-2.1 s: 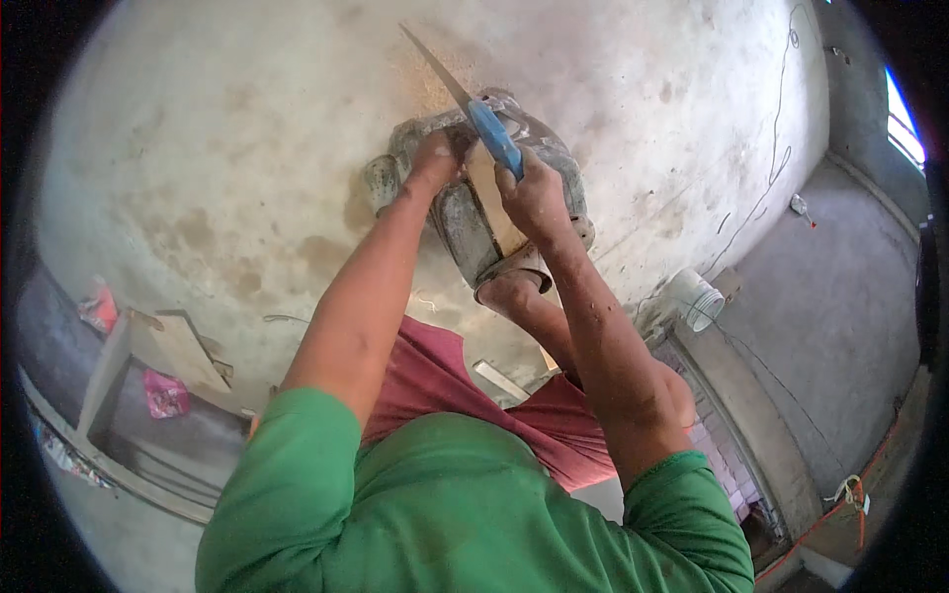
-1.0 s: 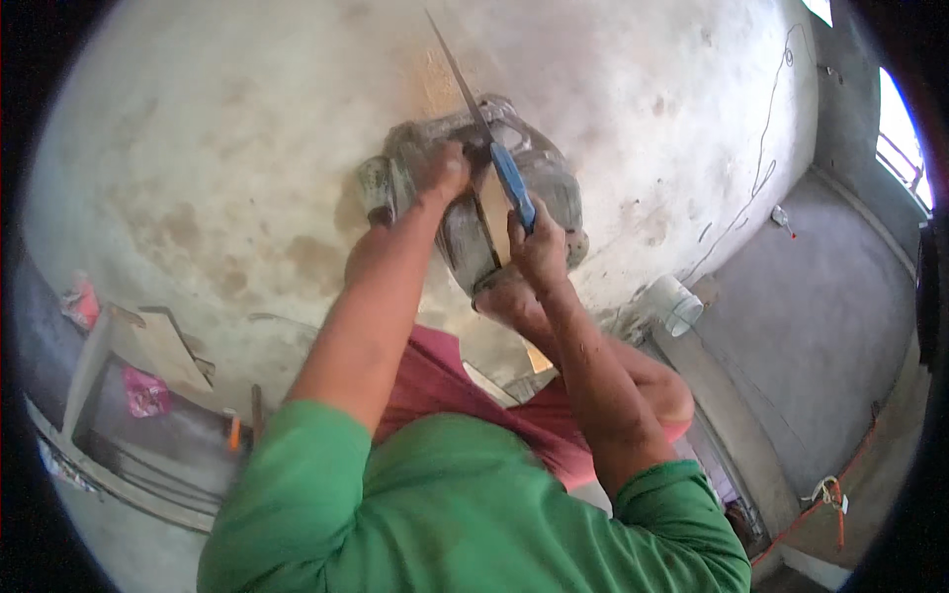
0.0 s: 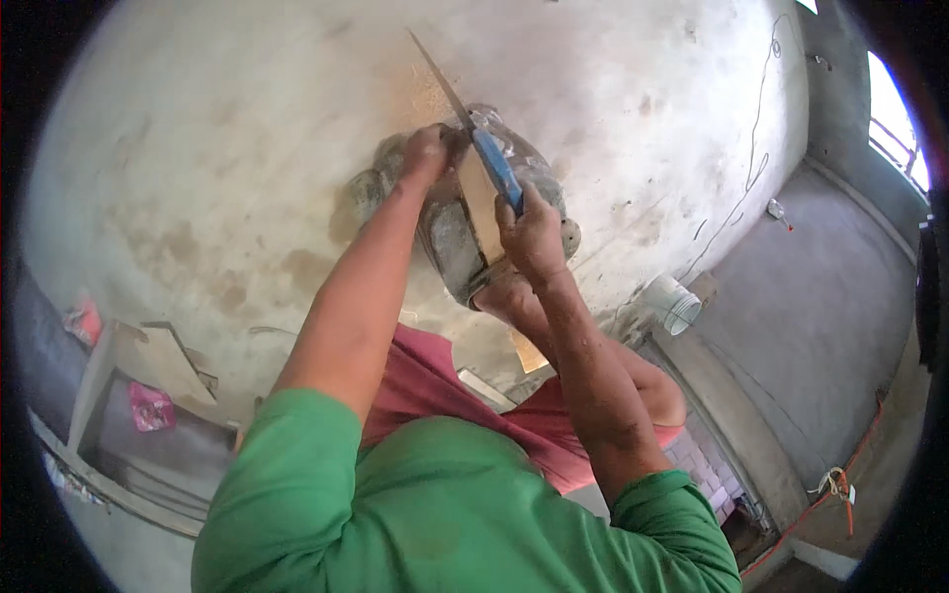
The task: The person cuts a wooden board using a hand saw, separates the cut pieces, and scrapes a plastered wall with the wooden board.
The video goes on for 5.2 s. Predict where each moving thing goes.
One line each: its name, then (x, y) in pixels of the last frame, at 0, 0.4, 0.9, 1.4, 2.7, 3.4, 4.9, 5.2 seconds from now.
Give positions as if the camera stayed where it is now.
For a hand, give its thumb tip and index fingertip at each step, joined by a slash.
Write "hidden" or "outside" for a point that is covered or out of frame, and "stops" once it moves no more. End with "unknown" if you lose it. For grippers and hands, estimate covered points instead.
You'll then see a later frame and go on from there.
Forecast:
hand saw with blue handle: (472, 127) (492, 167) (518, 211) (548, 254) (495, 179) (490, 149) (511, 189) (521, 203)
left hand: (455, 135)/(453, 136) (448, 134)/(450, 137) (453, 136)/(450, 136) (460, 131)/(455, 137) (458, 134)/(454, 134) (451, 108)/(450, 107) stops
right hand: (508, 214)/(516, 190) (529, 261)/(535, 238) (550, 297)/(557, 271) (582, 340)/(583, 313) (537, 267)/(544, 244) (527, 230)/(534, 217) (551, 275)/(556, 255) (564, 295)/(567, 272)

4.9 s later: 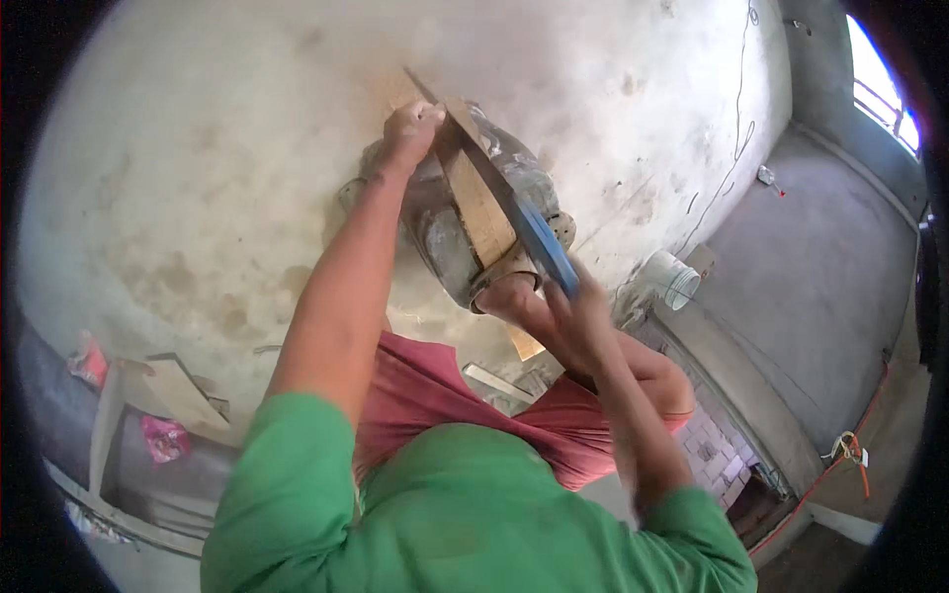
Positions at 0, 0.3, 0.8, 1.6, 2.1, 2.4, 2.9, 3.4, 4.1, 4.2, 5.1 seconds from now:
hand saw with blue handle: (503, 193) (514, 205) (482, 163) (546, 269) (543, 261) (454, 140) (452, 120) (443, 115) (448, 126) (471, 148) (489, 172)
wooden board: (486, 225) (488, 225) (483, 224) (486, 225) (485, 226) (476, 222) (478, 220) (468, 213) (475, 218) stops
left hand: (437, 112)/(431, 120) (437, 110)/(430, 112) (436, 112)/(427, 117) (441, 111)/(433, 115) (440, 111)/(431, 117) (439, 113)/(428, 114) (438, 76)/(426, 86) (435, 81)/(424, 94) (437, 82)/(424, 90) (434, 77)/(425, 91) (441, 86)/(424, 93)
right hand: (551, 277)/(554, 255) (565, 294)/(566, 270) (527, 246)/(533, 225) (581, 349)/(586, 324) (581, 343)/(581, 315) (492, 212)/(502, 193) (498, 192)/(503, 171) (485, 193)/(491, 179) (492, 196)/(501, 178) (524, 235)/(532, 210) (538, 257)/(543, 237)

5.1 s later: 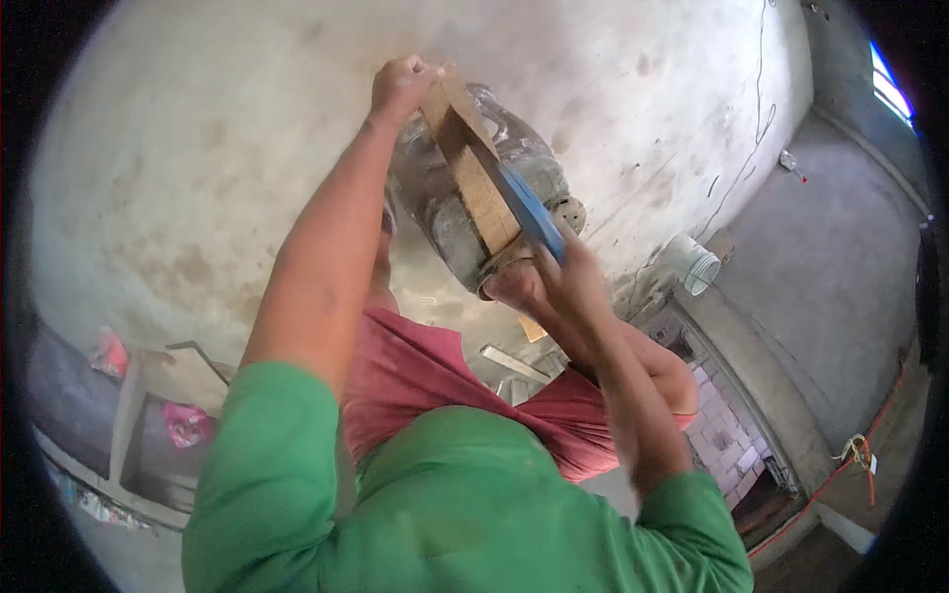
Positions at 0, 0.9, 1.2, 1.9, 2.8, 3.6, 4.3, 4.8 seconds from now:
hand saw with blue handle: (489, 160) (454, 117) (452, 117) (464, 141) (471, 157) (513, 206) (547, 266) (489, 200)
wooden board: (486, 205) (491, 201) (497, 210) (482, 213) (467, 202) (478, 208) (486, 207) (551, 203)
left hand: (442, 72)/(425, 81) (429, 98)/(421, 100) (468, 150)/(455, 150) (446, 67)/(427, 60) (443, 71)/(434, 68) (443, 71)/(436, 70) (442, 74)/(433, 73) (422, 75)/(415, 76)
right hand: (541, 247)/(547, 226) (477, 118)/(491, 134) (468, 102)/(486, 134) (514, 210)/(520, 191) (517, 254)/(530, 228) (554, 297)/(562, 272) (571, 342)/(583, 304) (510, 291)/(526, 249)

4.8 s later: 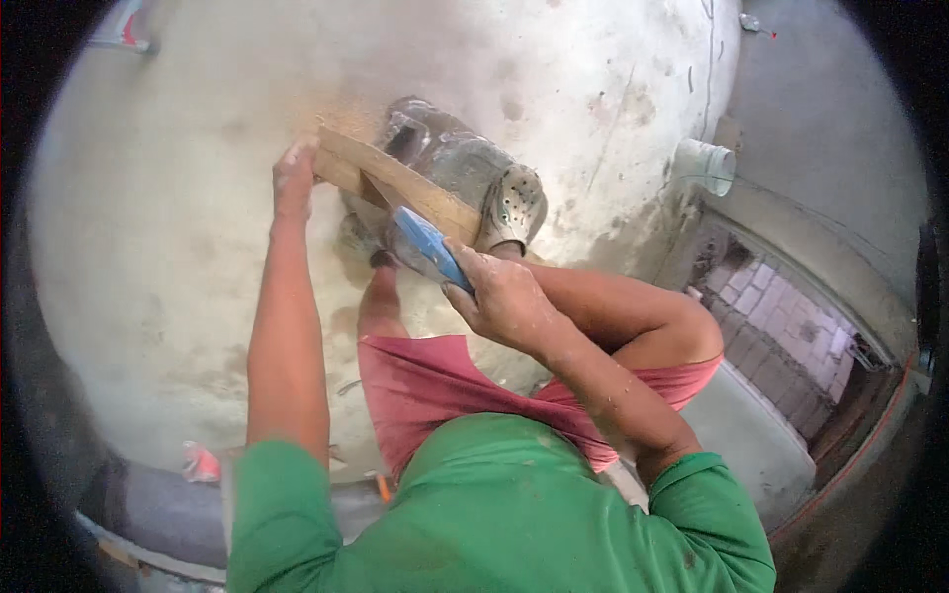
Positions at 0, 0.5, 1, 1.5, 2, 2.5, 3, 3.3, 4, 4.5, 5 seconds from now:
hand saw with blue handle: (402, 221) (530, 297) (503, 253) (441, 222) (405, 201) (375, 187) (428, 225) (362, 178) (376, 209) (380, 213) (403, 231)
wooden board: (430, 205) (407, 206) (388, 253) (379, 255) (361, 251) (376, 235) (348, 245) (333, 234) (402, 191) stops
left hand: (317, 136)/(319, 137) (329, 134)/(322, 141) (343, 123)/(331, 132) (340, 123)/(330, 136) (313, 146)/(297, 149) (394, 181)/(359, 181) (316, 111)/(281, 115) (315, 119)/(288, 123) (295, 125)/(284, 126) stops
right hand: (460, 292)/(459, 247) (578, 355)/(561, 309) (572, 316)/(563, 286) (503, 269)/(499, 238) (490, 255)/(490, 219) (459, 209)/(466, 181) (517, 296)/(508, 257) (421, 221)/(419, 188) (444, 269)/(440, 235) (436, 273)/(431, 230) (469, 294)/(458, 250)

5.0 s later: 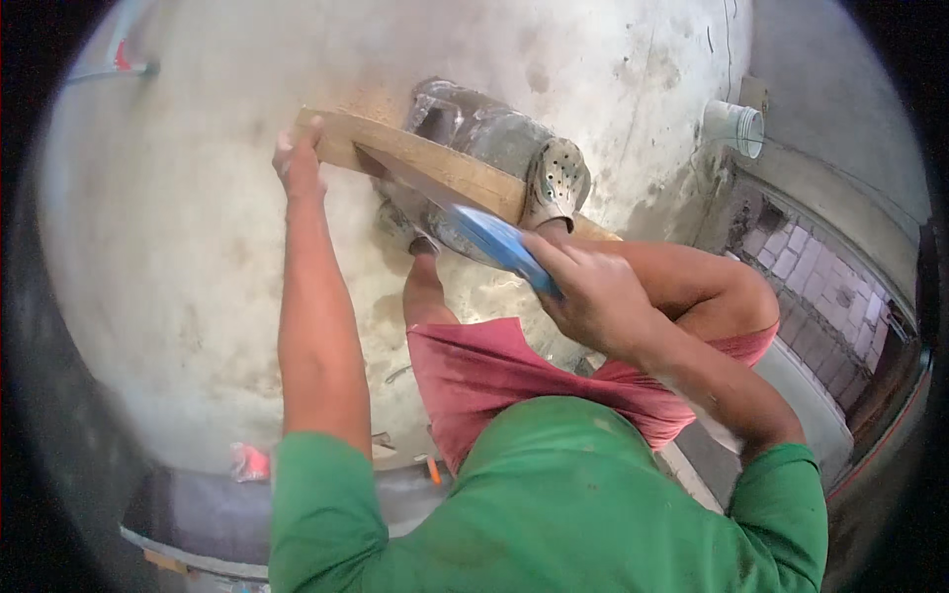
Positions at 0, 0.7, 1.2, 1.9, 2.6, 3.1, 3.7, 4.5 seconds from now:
hand saw with blue handle: (452, 215) (393, 164) (401, 166) (480, 212) (413, 171) (402, 183) (445, 214) (457, 201)
wooden board: (457, 175) (451, 164) (452, 162) (458, 168) (452, 158) (364, 229) (354, 244) (382, 232)
left hand: (316, 118)/(305, 118) (316, 119)/(305, 121) (317, 120)/(305, 121) (318, 120)/(308, 125) (316, 122)/(307, 128) (334, 110)/(314, 115) stops
right hand: (527, 275)/(512, 231) (451, 207)/(444, 184) (455, 208)/(450, 182) (539, 273)/(538, 243) (465, 217)/(458, 186) (514, 227)/(504, 193) (531, 260)/(530, 220) (615, 280)/(611, 235)

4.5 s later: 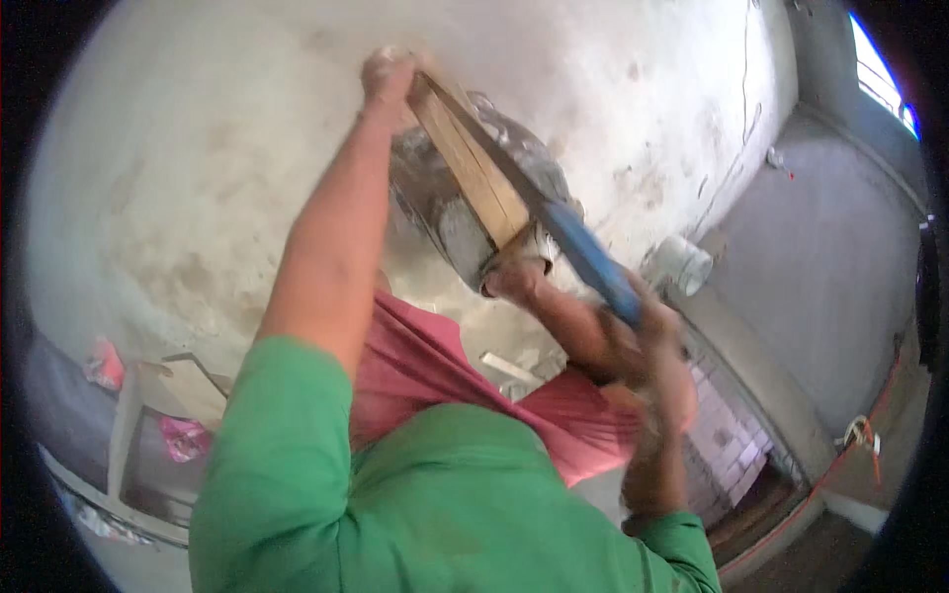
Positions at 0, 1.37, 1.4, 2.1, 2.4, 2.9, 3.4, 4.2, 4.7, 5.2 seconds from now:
hand saw with blue handle: (531, 196) (519, 171) (517, 168) (523, 175) stops
wooden board: (477, 178) (449, 239) (449, 240) (437, 285) (418, 308) (379, 379) (365, 473) (338, 529) (462, 586) (372, 572)
narrow wooden strip: hidden (452, 204) (452, 205) (447, 242) (474, 294) (419, 402) (631, 300) (652, 309) (539, 562) (713, 381)
left hand: (428, 57)/(407, 53) (336, 154)/(350, 154) (331, 160)/(346, 158) (289, 231)/(306, 225) (221, 281)/(241, 270) (374, 404)/(361, 370) (288, 527)/(288, 504) (301, 574)/(287, 559) (454, 566)/(433, 541) outside
right hand: (604, 319)/(613, 284) (573, 259)/(582, 251) (571, 254)/(581, 246) (496, 279)/(497, 269) (505, 332)/(493, 318) (448, 427)/(423, 388) (630, 311)/(619, 309) (630, 341)/(624, 322) (647, 499)/(655, 454) (686, 380)/(680, 367)

